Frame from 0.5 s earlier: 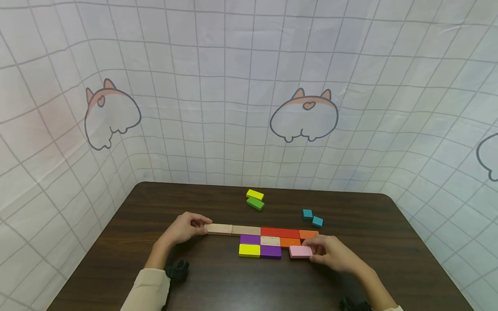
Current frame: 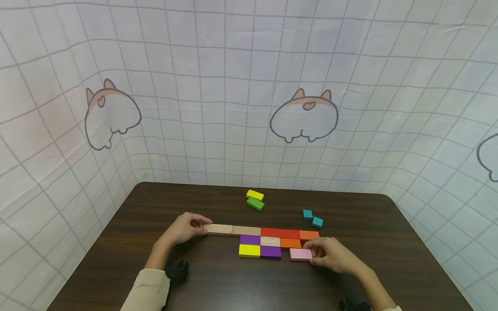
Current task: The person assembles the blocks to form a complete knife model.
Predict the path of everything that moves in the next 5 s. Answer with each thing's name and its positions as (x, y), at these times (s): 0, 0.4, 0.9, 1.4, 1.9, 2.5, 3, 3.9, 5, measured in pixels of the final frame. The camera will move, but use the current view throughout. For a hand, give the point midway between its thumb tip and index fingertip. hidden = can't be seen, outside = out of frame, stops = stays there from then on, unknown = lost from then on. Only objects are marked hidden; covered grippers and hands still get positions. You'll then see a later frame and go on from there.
right hand: (303, 252) (305, 250) (302, 250) (298, 250) (296, 250) (298, 250) (295, 238) (262, 203) (258, 204)

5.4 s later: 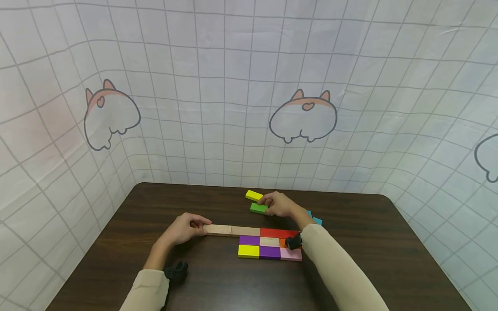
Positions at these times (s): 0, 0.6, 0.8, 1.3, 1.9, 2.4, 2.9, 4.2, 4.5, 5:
green rectangular block: (259, 209) (262, 217) (263, 226) (265, 252) (260, 264) (260, 265) (259, 265) (248, 262) stops
right hand: (260, 206) (263, 215) (265, 224) (267, 248) (263, 260) (263, 261) (264, 262) (253, 259) (253, 258) (260, 230)

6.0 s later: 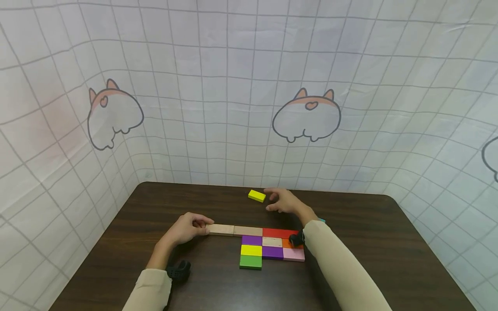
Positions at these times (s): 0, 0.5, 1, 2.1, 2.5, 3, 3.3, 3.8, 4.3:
yellow rectangular block: (257, 196) (256, 196) (258, 202) (283, 231) (285, 252) (282, 262) (281, 265) (281, 267) (277, 265)
right hand: (264, 197) (259, 194) (261, 200) (284, 230) (288, 249) (285, 256) (285, 261) (285, 264) (282, 263)

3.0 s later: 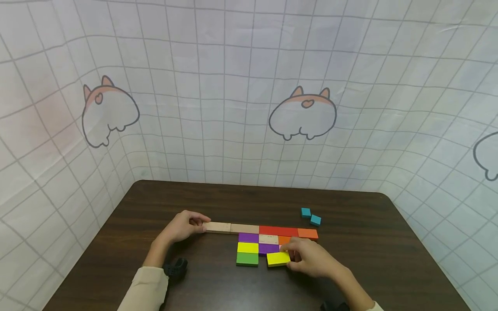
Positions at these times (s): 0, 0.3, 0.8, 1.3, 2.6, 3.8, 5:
right hand: (281, 253) (282, 258) (282, 261) (278, 260) (274, 258) (319, 215) (315, 217)

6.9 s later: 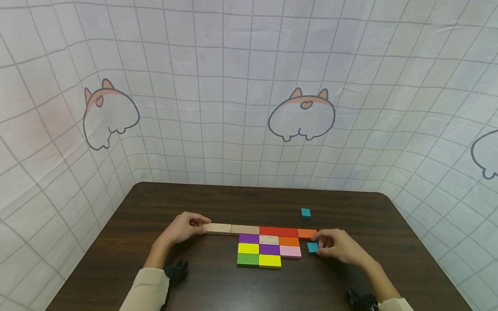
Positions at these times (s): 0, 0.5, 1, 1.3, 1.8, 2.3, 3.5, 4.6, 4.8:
small teal square block: (305, 213) (305, 213) (305, 213) (305, 213) (305, 213) (305, 213) (307, 213) (316, 219) (318, 225)
right hand: (311, 243) (309, 242) (305, 240) (303, 239) (303, 239) (307, 221) (306, 211) (314, 217) (316, 224)

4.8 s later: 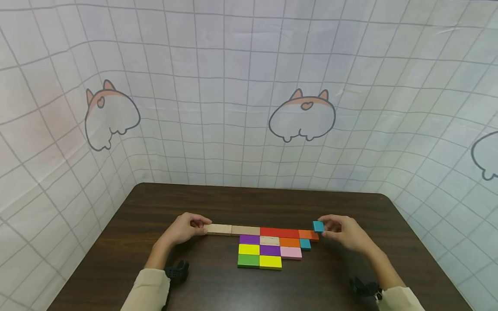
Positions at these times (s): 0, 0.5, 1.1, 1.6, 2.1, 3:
small teal square block: (318, 226) (313, 248) (305, 265) (304, 265) (303, 265) hidden
right hand: (316, 224) (312, 245) (304, 262) stops

